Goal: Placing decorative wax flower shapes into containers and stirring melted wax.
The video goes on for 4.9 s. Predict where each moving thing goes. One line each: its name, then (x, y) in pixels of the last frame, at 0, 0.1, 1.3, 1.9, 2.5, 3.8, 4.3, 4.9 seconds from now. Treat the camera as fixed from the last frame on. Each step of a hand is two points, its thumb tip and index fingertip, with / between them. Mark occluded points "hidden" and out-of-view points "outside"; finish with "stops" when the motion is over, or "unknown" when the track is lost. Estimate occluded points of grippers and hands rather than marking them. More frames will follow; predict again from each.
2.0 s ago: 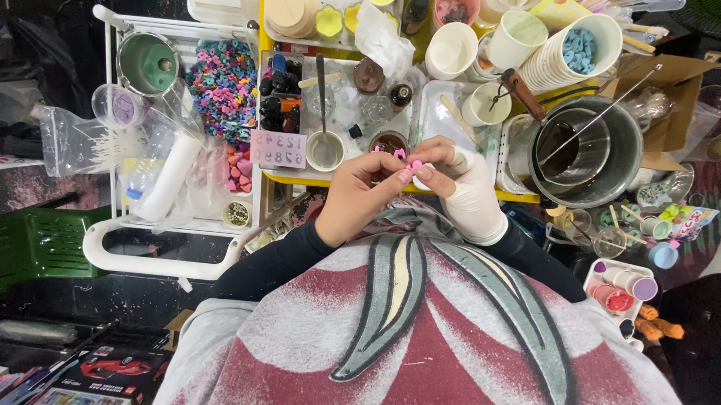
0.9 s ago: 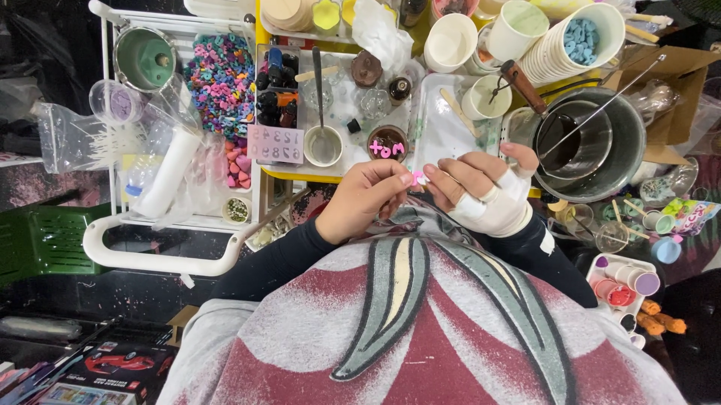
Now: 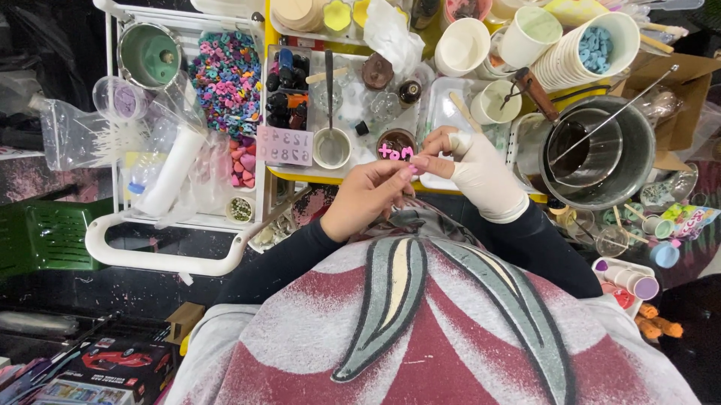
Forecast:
pink wax letter N: (412, 169) (413, 173) (395, 164) (404, 160) (403, 163) (406, 157) (415, 167) (416, 165)
left hand: (403, 173)/(415, 179) (401, 174)/(413, 180) (398, 175)/(397, 173) (401, 172)/(402, 163) (389, 161)/(402, 183) (403, 168)/(417, 172) (406, 170)/(413, 175) (401, 168)/(412, 169)
right hand: (420, 165)/(422, 166) (416, 168)/(415, 167) (402, 169)/(402, 170) (408, 168)/(402, 158) (406, 172)/(402, 157) (429, 162)/(431, 149) (439, 159)/(437, 152) (417, 175)/(419, 156)

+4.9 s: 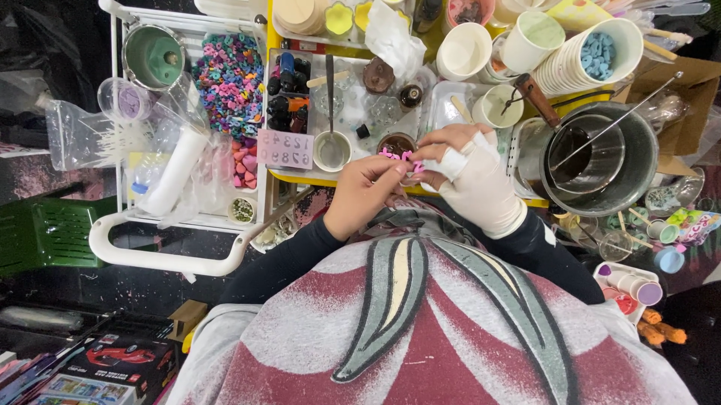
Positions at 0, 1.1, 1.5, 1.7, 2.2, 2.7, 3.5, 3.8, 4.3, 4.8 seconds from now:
pink wax letter N: (417, 168) (399, 147) (397, 142) (396, 143) (395, 142) hidden hidden (398, 142) stops
left hand: (402, 170)/(413, 171) (365, 165)/(380, 165) (364, 164)/(380, 164) (366, 164)/(377, 161) (394, 185)/(378, 126) (393, 180)/(388, 130) stops
right hand: (418, 178)/(419, 159) (418, 151)/(396, 145) (407, 160)/(401, 145) (416, 149)/(417, 141) (396, 193)/(399, 141) (395, 192)/(397, 141) (393, 186)/(399, 139) (399, 190)/(407, 147) (400, 201)/(402, 171) (397, 197)/(400, 163)

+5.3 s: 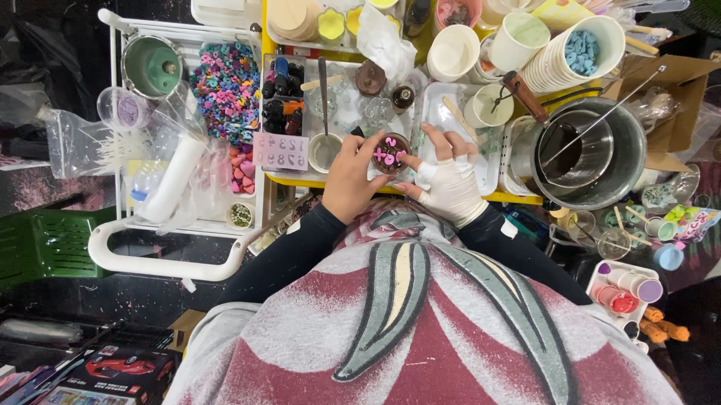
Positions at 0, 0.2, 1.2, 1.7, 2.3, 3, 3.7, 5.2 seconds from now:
left hand: (388, 176)/(381, 131) (387, 176)/(381, 130) (396, 185)/(376, 130) (205, 112)/(198, 108) (246, 110)/(241, 95) (240, 116)/(234, 105) (221, 106)/(218, 112) (409, 217)/(431, 199)
right hand: (397, 188)/(402, 157) (395, 188)/(402, 157) (416, 175)/(422, 155) (418, 159)/(424, 160) (418, 155)/(420, 160) (420, 144)/(421, 150) (424, 146)/(425, 152) (434, 195)/(430, 191)

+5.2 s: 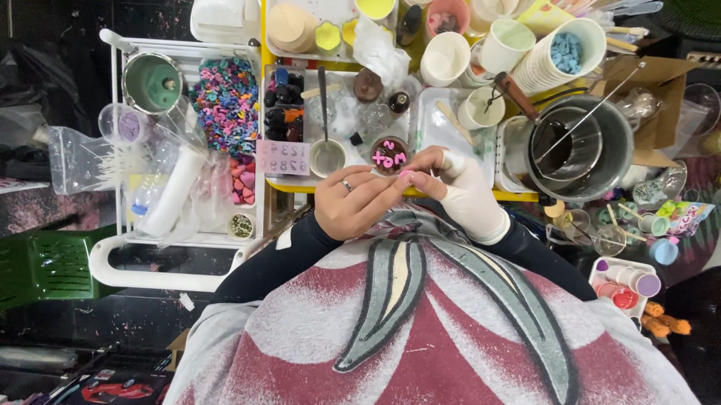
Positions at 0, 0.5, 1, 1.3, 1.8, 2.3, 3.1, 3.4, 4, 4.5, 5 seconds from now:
small pink wax letter: (407, 175) (414, 165) (388, 145) (386, 144) (399, 152) (399, 151) (387, 145) (388, 146) (405, 141) (401, 143) (393, 145)
left hand: (390, 193)/(409, 172) (393, 177)/(395, 161) (359, 160)/(359, 148) (351, 158)/(353, 148) (392, 166)/(388, 159) (396, 161)/(393, 158) (364, 151)/(363, 139) (361, 149)/(361, 138) (373, 142)/(377, 139) (378, 146)/(386, 145) (370, 139)/(382, 132)
right hand: (414, 175)/(410, 172) (421, 167)/(417, 172) (391, 150)/(400, 144) (390, 152)/(401, 143) (408, 150)/(409, 154) (412, 151)/(410, 149) (390, 150)/(399, 146) (391, 155)/(401, 149) (408, 144)/(418, 142) (404, 147)/(411, 144) (396, 150)/(405, 144)

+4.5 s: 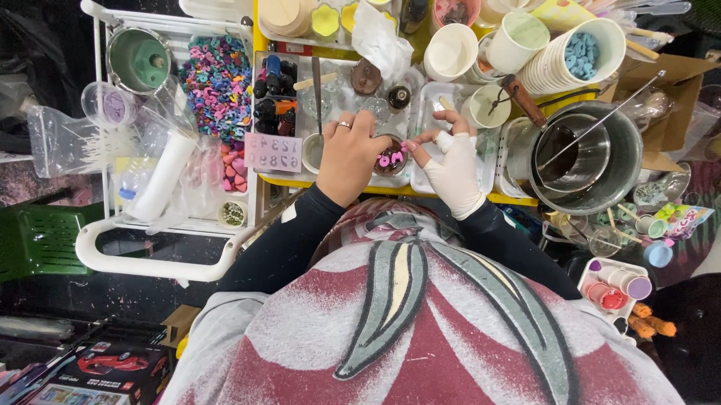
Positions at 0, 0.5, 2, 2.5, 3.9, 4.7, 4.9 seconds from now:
left hand: (381, 149)/(388, 148) (372, 142)/(385, 135) (363, 142)/(365, 127) stops
right hand: (408, 150)/(416, 146) (399, 153)/(409, 146) (393, 153)/(403, 149) (393, 155)/(402, 149) (405, 152)/(411, 139) (407, 144)/(415, 124) (407, 148)/(412, 126)

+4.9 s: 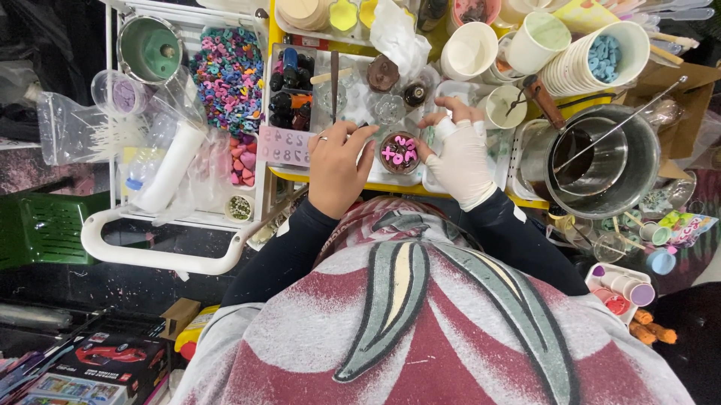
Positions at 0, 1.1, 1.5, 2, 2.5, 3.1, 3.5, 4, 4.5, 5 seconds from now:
long metal stirring spoon: (620, 125) (620, 125) (620, 125) (620, 125) (620, 125) (620, 125) (620, 125) (618, 121) (657, 163) (682, 175)
left hand: (373, 145)/(375, 127) (374, 146)/(377, 133) (415, 180)/(392, 126) (413, 174)/(405, 127) (415, 180)/(414, 131) (418, 179)/(411, 128) (435, 156)/(453, 143) (550, 149)/(570, 133) (565, 112)/(623, 84) (577, 118)/(598, 110)
right hand: (418, 147)/(424, 126) (418, 147)/(423, 129) (451, 145)/(458, 133) (469, 169)/(473, 160) (471, 196)/(481, 193) (545, 207)/(532, 216) outside (679, 106)/(666, 97) outside outside

